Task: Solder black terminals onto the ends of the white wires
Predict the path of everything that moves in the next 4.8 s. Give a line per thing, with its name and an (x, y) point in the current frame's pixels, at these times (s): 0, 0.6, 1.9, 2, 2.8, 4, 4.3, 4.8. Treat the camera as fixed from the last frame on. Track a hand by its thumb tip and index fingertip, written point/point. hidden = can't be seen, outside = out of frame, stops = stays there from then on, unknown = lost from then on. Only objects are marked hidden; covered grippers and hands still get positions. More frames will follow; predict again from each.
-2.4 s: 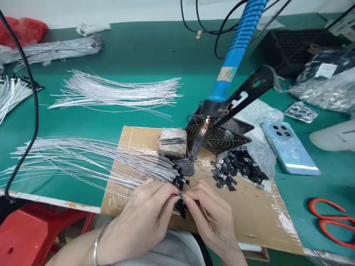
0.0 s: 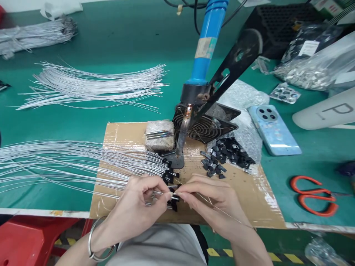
thin silver solder wire: (222, 211) (204, 198) (205, 197) (205, 197) (206, 197) (208, 196) stops
pair of white wires: (103, 184) (103, 181) (103, 182) (103, 181) (103, 181) (106, 176) stops
left hand: (167, 194)/(168, 203) (165, 184)/(165, 195) (166, 185)/(167, 196) (166, 185)/(168, 195) (166, 182)/(170, 188) (168, 184)/(171, 193) stops
right hand: (180, 193)/(175, 199) (179, 186)/(171, 185) (180, 185)/(175, 189) (180, 184)/(174, 187) (177, 184)/(175, 185) (181, 185)/(178, 190) (181, 186)/(178, 192) (182, 185)/(178, 189)

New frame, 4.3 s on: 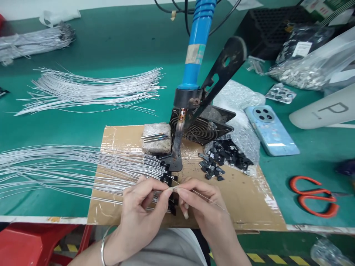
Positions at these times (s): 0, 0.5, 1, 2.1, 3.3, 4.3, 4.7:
thin silver solder wire: (206, 198) (206, 198) (206, 199) (237, 206) (228, 206) (218, 210) (217, 210)
small black terminal: hidden hidden hidden hidden (185, 182) (174, 182) (174, 182)
left hand: (166, 190)/(169, 199) (165, 189)/(168, 199) (166, 187)/(169, 196) (165, 181)/(168, 184) (167, 181)/(169, 183) (169, 182)/(172, 189) (169, 183)/(174, 190)
right hand: (179, 190)/(176, 196) (179, 189)/(176, 193) (180, 188)/(175, 191) (207, 176)/(207, 177) (189, 180)/(185, 178) (180, 182)/(174, 177) (180, 182)/(175, 176)

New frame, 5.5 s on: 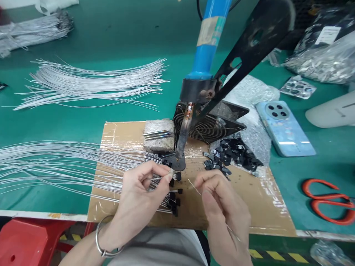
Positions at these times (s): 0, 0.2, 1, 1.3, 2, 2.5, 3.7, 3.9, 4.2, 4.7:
thin silver solder wire: (223, 220) (216, 217) (216, 210) (217, 208) (218, 201) stops
pair of white wires: (104, 177) (105, 176) (108, 169) stops
small black terminal: (178, 176) (178, 173) (179, 168) (179, 167) (180, 164) stops
left hand: (171, 176)/(172, 182) (172, 174)/(173, 180) (172, 170)/(175, 175) (172, 167)/(175, 172) (171, 162)/(171, 166) (172, 161)/(172, 166) (170, 162)/(172, 166) stops
right hand: (204, 188)/(206, 206) (192, 189)/(197, 200) (188, 181)/(193, 192) (188, 180)/(192, 190) (188, 174)/(195, 185) (191, 173)/(196, 184) (188, 173)/(194, 183) stops

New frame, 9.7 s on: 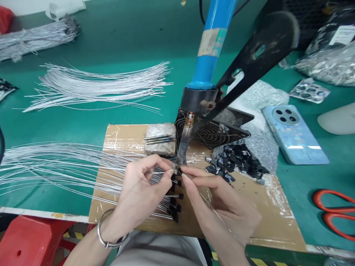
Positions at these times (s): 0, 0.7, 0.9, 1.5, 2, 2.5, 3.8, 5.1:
thin silver solder wire: (214, 211) (284, 196) (268, 187) (256, 180) (252, 183) (218, 236) (217, 216) (206, 208)
pair of white wires: (104, 173) (89, 159) hidden hidden hidden hidden hidden hidden
small black terminal: (179, 171) (165, 173) hidden hidden hidden hidden hidden hidden
pair of white wires: hidden hidden hidden hidden (68, 93) (101, 170) (98, 182) (102, 183)
left hand: (172, 171)/(174, 176) (154, 175)/(159, 177) (131, 148)/(135, 143) (138, 103)/(135, 104) (123, 87)/(127, 91) (155, 204)/(148, 208) (170, 194)/(170, 202) (170, 195)/(168, 207)
right hand: (186, 180)/(186, 185) (302, 180)/(252, 169) (287, 183)/(249, 174) (274, 179)/(243, 178) (266, 176)/(242, 178) (192, 210)/(181, 220) (197, 193)/(186, 194) (181, 198)/(177, 200)

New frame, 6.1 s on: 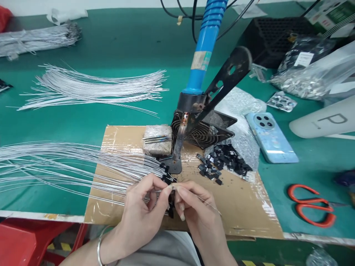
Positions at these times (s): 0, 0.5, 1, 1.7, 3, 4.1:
thin silver solder wire: (200, 199) (202, 200) (202, 200) (204, 198) (247, 219) (214, 208)
left hand: (168, 187)/(168, 199) (168, 183)/(165, 194) (168, 187)/(169, 197) (167, 188)/(168, 199) (168, 183)/(171, 188) (171, 186)/(174, 197)
right hand: (179, 188)/(174, 192) (177, 189)/(172, 189) (178, 190)/(175, 194) (179, 190)/(176, 195) (222, 181)/(223, 184) (181, 186)/(180, 187)

